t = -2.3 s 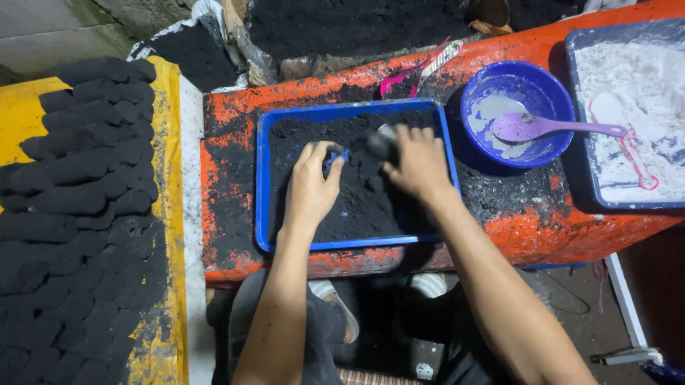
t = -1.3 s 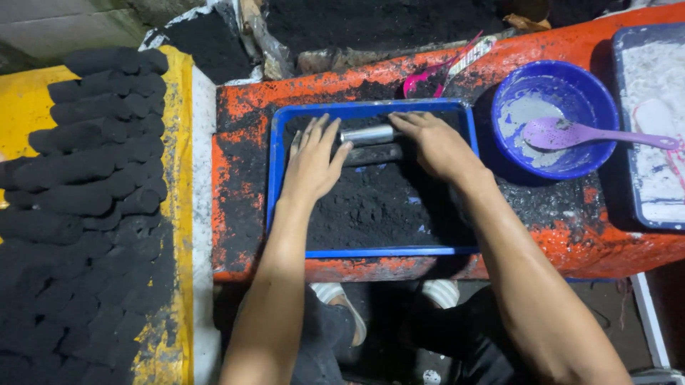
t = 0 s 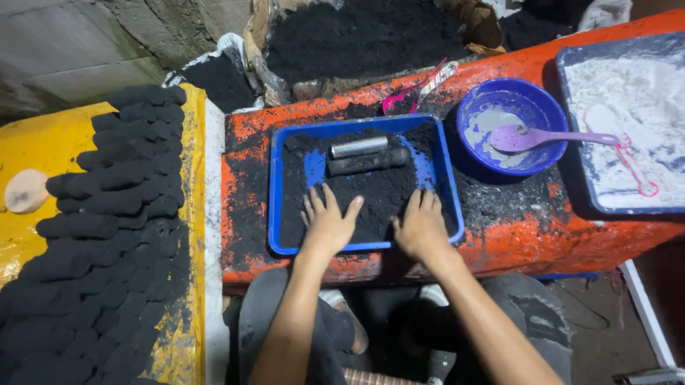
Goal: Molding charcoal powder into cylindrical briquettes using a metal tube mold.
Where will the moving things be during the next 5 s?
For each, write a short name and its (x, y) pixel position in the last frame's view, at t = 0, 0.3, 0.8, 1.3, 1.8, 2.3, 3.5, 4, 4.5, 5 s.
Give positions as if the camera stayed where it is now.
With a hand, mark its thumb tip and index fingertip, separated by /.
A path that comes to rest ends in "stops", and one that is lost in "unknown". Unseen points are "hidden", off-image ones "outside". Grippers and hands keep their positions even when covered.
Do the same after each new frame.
left hand: (359, 195)/(324, 185) (368, 188)/(346, 176) (362, 178)/(355, 159) (357, 186)/(351, 166) (353, 175)/(350, 163) (368, 186)/(364, 174) (365, 197)/(365, 178) (356, 198)/(355, 182) (370, 171)/(364, 183) (367, 172)/(367, 174)
right hand: (396, 217)/(419, 189) (371, 203)/(387, 173) (377, 182)/(377, 162) (434, 198)/(426, 188) (415, 191)/(411, 176) (389, 181)/(394, 185) (386, 190)/(381, 176) (382, 199)/(378, 182) (388, 185)/(383, 167) (387, 178)/(383, 162)

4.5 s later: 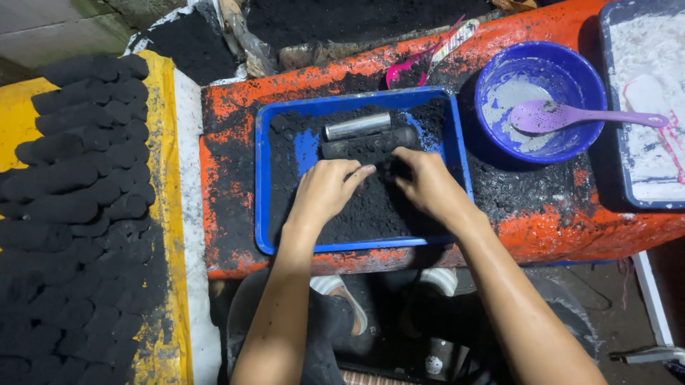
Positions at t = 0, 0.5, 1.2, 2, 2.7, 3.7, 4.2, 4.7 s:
left hand: (370, 170)/(363, 181) (367, 170)/(367, 169) (364, 161)/(355, 165) (360, 184)/(346, 167) (354, 185)/(351, 169) (361, 181)/(346, 178) (360, 203)/(353, 177) (369, 200)/(355, 179)
right hand: (392, 182)/(386, 160) (391, 174)/(385, 156) (382, 178)/(385, 155) (396, 179)/(389, 160) (392, 188)/(389, 181) (380, 184)/(379, 166) (288, 47)/(266, 5) unknown

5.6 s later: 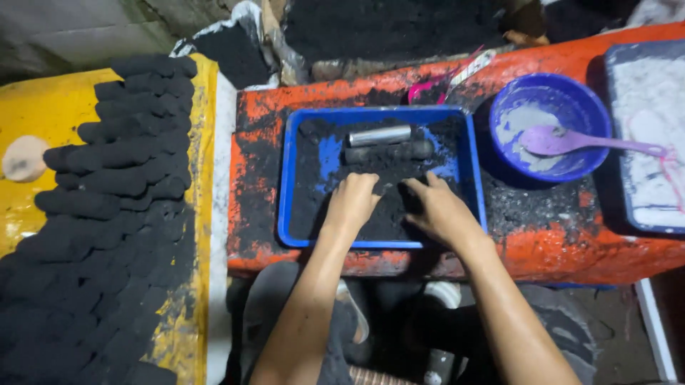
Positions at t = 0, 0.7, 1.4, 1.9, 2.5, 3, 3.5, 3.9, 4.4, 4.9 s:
black charcoal powder mixture: (392, 201) (396, 200) (397, 200) (394, 197) (390, 196) (391, 200) (395, 199) (406, 199) (395, 201) (398, 198)
left hand: (374, 201)/(376, 181) (384, 188)/(388, 169) (382, 191)/(381, 170) (380, 188)/(379, 169) (380, 187)/(375, 160) (381, 204)/(378, 177) (382, 180)/(372, 179) (407, 221)/(406, 182) (387, 176)/(375, 174) (395, 193)/(385, 171)
right hand: (405, 222)/(403, 187) (414, 190)/(416, 172) (423, 172)/(431, 182) unknown

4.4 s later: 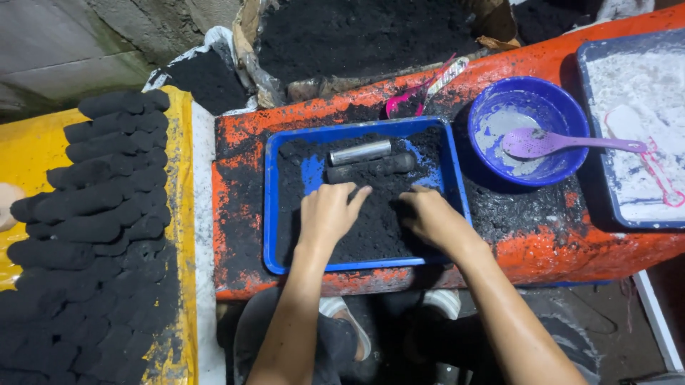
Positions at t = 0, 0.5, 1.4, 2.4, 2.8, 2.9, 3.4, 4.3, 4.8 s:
left hand: (368, 193)/(356, 190) (375, 211)/(365, 188) (367, 199)/(355, 190) (363, 216)/(366, 197) (371, 203)/(364, 204) (363, 208)/(362, 192) (369, 190)/(357, 206) (362, 211)/(364, 194) (369, 199)/(356, 213)
right hand: (403, 221)/(396, 199) (389, 196)/(394, 171) (409, 199)/(404, 186) (387, 214)/(383, 193) (388, 197)/(389, 187) (400, 200)/(400, 182) (406, 194)/(410, 179) (402, 195)/(407, 190) (385, 220)/(380, 191)

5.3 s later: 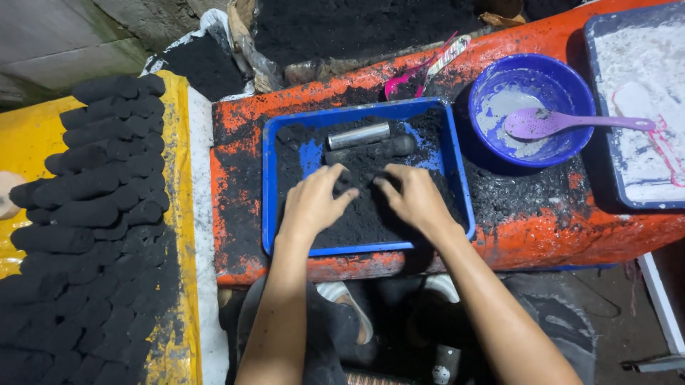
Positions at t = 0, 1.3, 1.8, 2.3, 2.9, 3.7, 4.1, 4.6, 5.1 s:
black charcoal powder mixture: (370, 201) (370, 202) (361, 201) (370, 202) (373, 200) (374, 178) (377, 180) stops
left hand: (350, 195)/(346, 179) (350, 180)/(338, 202) (355, 220)/(346, 191) (359, 174)/(346, 179) (362, 197)/(311, 187) (355, 156)/(346, 152) (356, 177)/(357, 174) (368, 166)/(365, 161) (365, 169)/(364, 158)
right hand: (379, 186)/(377, 180) (391, 181)/(395, 187) (370, 200)/(363, 177) (383, 175)/(386, 163) (380, 242)/(409, 169) (381, 170)/(387, 143) (399, 162)/(393, 162) (387, 164)/(389, 145) (389, 166)/(389, 155)

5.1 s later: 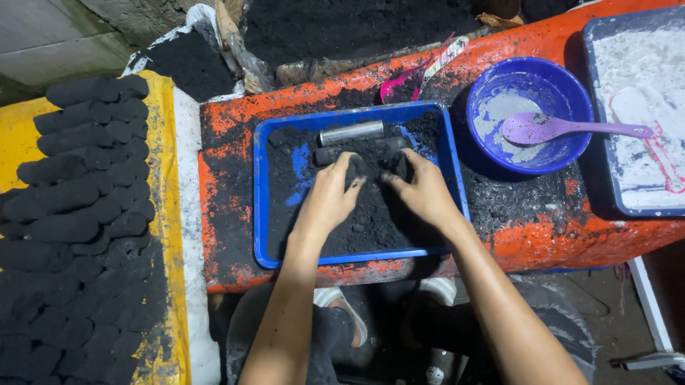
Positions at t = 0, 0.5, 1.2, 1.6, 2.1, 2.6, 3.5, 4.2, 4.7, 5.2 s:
black charcoal powder mixture: (374, 192) (374, 194) (376, 197) (374, 197) (400, 202) (387, 195) (360, 199) (359, 199) (380, 205) (406, 205)
left hand: (362, 178)/(361, 166) (362, 172)/(362, 159) (360, 181)/(366, 164) (360, 172)/(346, 203) (406, 231)/(400, 175) (378, 175)/(372, 168) (350, 173)/(347, 177) (340, 163)/(329, 150) (406, 243)/(354, 176) (395, 214)/(402, 189)
right hand: (387, 174)/(387, 162) (389, 176)/(393, 155) (392, 179)/(387, 160) (396, 165)/(399, 185) (402, 164)/(399, 153) (400, 168)/(398, 154) (351, 236)/(372, 166) (383, 188)/(391, 197) (386, 168)/(391, 183) (399, 169)/(393, 151)

